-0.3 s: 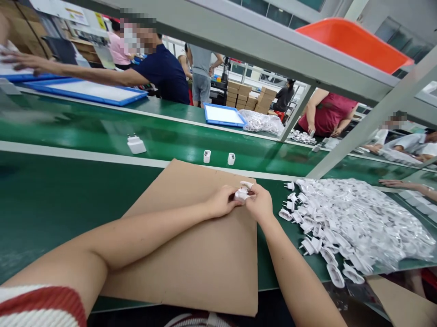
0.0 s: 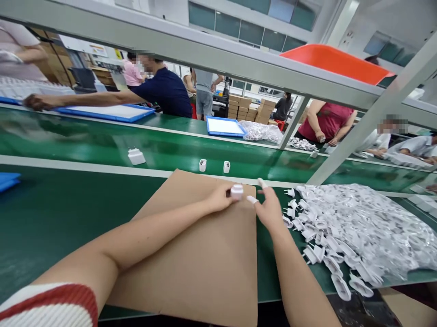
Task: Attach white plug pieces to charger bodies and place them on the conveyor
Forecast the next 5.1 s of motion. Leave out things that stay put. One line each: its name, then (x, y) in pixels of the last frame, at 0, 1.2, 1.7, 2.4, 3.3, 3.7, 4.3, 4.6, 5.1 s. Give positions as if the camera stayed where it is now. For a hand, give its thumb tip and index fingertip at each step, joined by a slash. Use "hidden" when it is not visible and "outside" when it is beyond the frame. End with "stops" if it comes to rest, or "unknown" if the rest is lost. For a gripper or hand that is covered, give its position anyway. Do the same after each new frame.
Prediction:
white charger body: (236, 193) (201, 158) (111, 161) stops
white plug piece: (237, 188) (200, 154) (121, 158) stops
white charger body: (227, 167) (207, 162) (237, 187) (239, 202) (232, 202) (235, 202) (243, 208) (242, 195) (209, 160)
white plug piece: hidden (271, 191) (266, 199) (253, 190) (235, 198) (239, 198) (248, 205) (245, 192) (209, 155)
left hand: (238, 196)/(237, 191) (210, 165)/(202, 165) (238, 191)/(234, 188) (242, 209)/(240, 207) (243, 212)/(236, 209) (243, 211)/(236, 210) (241, 209)/(238, 209) (239, 194)/(236, 190) (210, 164)/(205, 159)
right hand: (253, 198)/(257, 183) (262, 190)/(264, 187) (251, 198)/(260, 188) (253, 189)/(253, 190) (251, 204)/(244, 204) (253, 204)/(246, 205) (246, 204)/(244, 198) (267, 195)/(274, 190) (290, 204)/(289, 199)

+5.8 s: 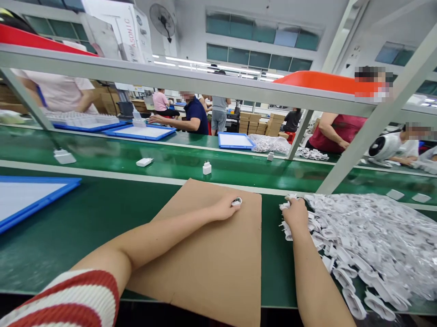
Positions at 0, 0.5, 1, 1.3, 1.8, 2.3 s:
white charger body: (236, 203) (240, 211) stops
white plug piece: (290, 199) (263, 200) (243, 207) (250, 203) (242, 207) (241, 208)
left hand: (239, 206)/(243, 202) (243, 217)/(244, 208) (243, 216)/(244, 212) (242, 223)/(244, 206) (245, 223)/(236, 213) (244, 221)/(237, 217)
right hand: (287, 207)/(285, 198) (260, 199)/(262, 200) (242, 205)/(243, 201) (246, 201)/(250, 197) (243, 208)/(240, 201) (243, 211)/(239, 209)

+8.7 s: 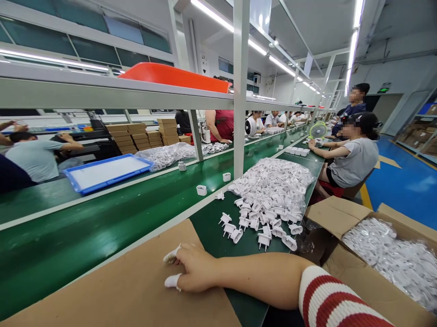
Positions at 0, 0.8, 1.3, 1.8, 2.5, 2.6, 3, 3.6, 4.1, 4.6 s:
white charger body: (201, 190) (201, 190) (201, 190) (151, 214) (141, 246) (137, 278) outside outside outside outside
white plug piece: hidden hidden (204, 211) (163, 274) (174, 252) (170, 258) (136, 306) outside outside outside
right hand: (162, 295)/(161, 266) (216, 213)/(212, 204) (219, 206)/(212, 201) (186, 257)/(175, 265) (178, 238)/(181, 235) (178, 240)/(181, 235) (166, 261)/(168, 245) (172, 267)/(159, 272) (175, 265)/(160, 275) (165, 269)/(153, 250)

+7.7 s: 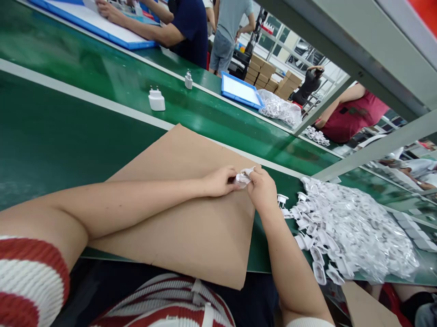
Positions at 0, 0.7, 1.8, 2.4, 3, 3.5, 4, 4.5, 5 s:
white charger body: (241, 178) (257, 185) (258, 170) (281, 180) (244, 143) (223, 119) (163, 86) stops
white plug piece: (247, 174) (274, 186) hidden hidden (249, 136) (225, 114) (161, 74) stops
left hand: (241, 187)/(237, 184) (244, 186)/(243, 180) (248, 182)/(249, 165) (247, 181)/(252, 165) (238, 151)/(236, 136) (225, 128)/(220, 111) (243, 168)/(237, 170) stops
right hand: (252, 181)/(242, 180) (253, 183)/(243, 177) (244, 180)/(252, 163) (242, 181)/(251, 165) (236, 183)/(245, 164) (235, 184)/(232, 174) (236, 182)/(232, 175) (236, 183)/(231, 178) (235, 185)/(230, 181)

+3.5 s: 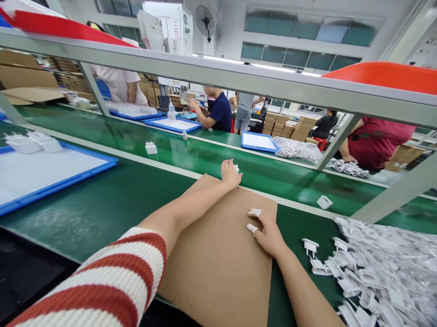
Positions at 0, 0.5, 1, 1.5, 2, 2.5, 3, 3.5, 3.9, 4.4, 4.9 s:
white charger body: (236, 170) (194, 163) stops
white plug piece: (236, 166) (194, 158) stops
white charger body: (324, 202) (324, 202) (324, 202) (324, 202) (324, 202) (324, 202) (324, 202) (324, 202) (269, 189) (281, 212) (262, 237)
white plug piece: (310, 245) (310, 245) (310, 245) (310, 245) (310, 245) (301, 236) (293, 227) (277, 224) (277, 223) (283, 214) (274, 223)
left hand: (241, 174)/(237, 162) (259, 209)/(253, 211) (258, 211)/(251, 211) (258, 210)/(253, 211) (258, 209)/(251, 211) (259, 205)/(252, 211) (261, 217)/(262, 206) (261, 218)/(262, 208) (264, 193)/(258, 184) (267, 213)/(256, 201) (258, 237)/(254, 225)
right hand: (251, 226)/(248, 216) (252, 224)/(248, 217) (252, 224)/(247, 220) (251, 227)/(246, 222) (251, 229)/(245, 223) (302, 248)/(301, 223) (295, 233)/(289, 226) (279, 228)/(270, 217) (273, 228)/(272, 219) (278, 212)/(279, 213) (271, 217)/(272, 210)

